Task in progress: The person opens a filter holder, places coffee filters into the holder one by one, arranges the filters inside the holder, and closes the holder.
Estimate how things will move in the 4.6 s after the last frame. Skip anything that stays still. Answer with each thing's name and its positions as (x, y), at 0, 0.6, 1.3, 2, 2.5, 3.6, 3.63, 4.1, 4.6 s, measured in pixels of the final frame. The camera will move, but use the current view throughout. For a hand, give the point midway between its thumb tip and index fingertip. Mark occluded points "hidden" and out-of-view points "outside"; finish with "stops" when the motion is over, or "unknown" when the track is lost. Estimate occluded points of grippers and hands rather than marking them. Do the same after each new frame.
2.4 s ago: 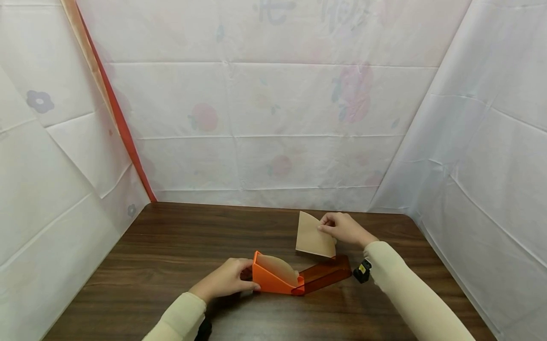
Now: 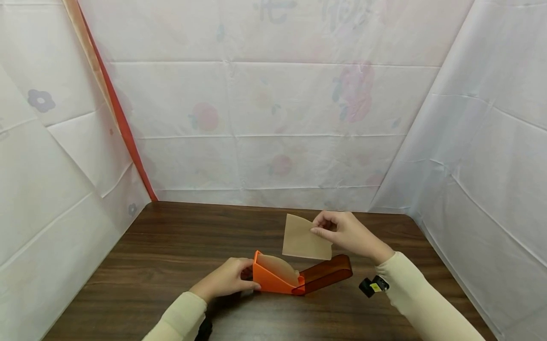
brown paper coffee filter: (305, 239) (298, 246) (288, 254) (283, 260) (278, 265) (277, 269) stops
right hand: (306, 232) (299, 239) (287, 248) (281, 254) (276, 260) (273, 270) stops

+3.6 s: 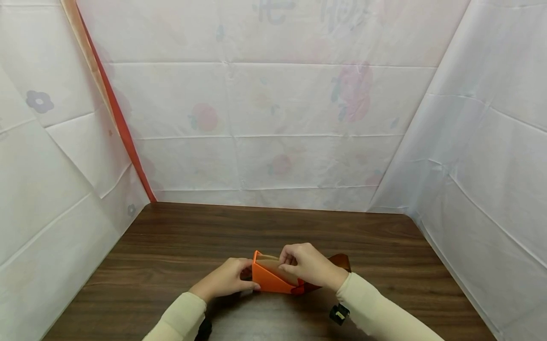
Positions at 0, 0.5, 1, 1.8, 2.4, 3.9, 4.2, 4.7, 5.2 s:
right hand: (272, 270) (271, 271) (272, 271) (277, 265) (289, 260) (321, 264) (325, 265) (330, 270) (330, 270)

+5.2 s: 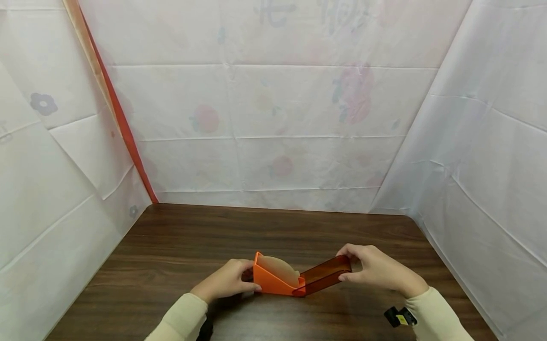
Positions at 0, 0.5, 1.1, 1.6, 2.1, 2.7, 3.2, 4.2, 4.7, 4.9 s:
translucent amber filter holder lid: (326, 276) (323, 274) (318, 271) (312, 268) (306, 267) (297, 266) (288, 264) (278, 265) stops
right hand: (331, 271) (324, 268) (316, 264) (306, 261) (298, 260) (283, 259) (270, 261) (260, 263) (256, 265) (255, 265)

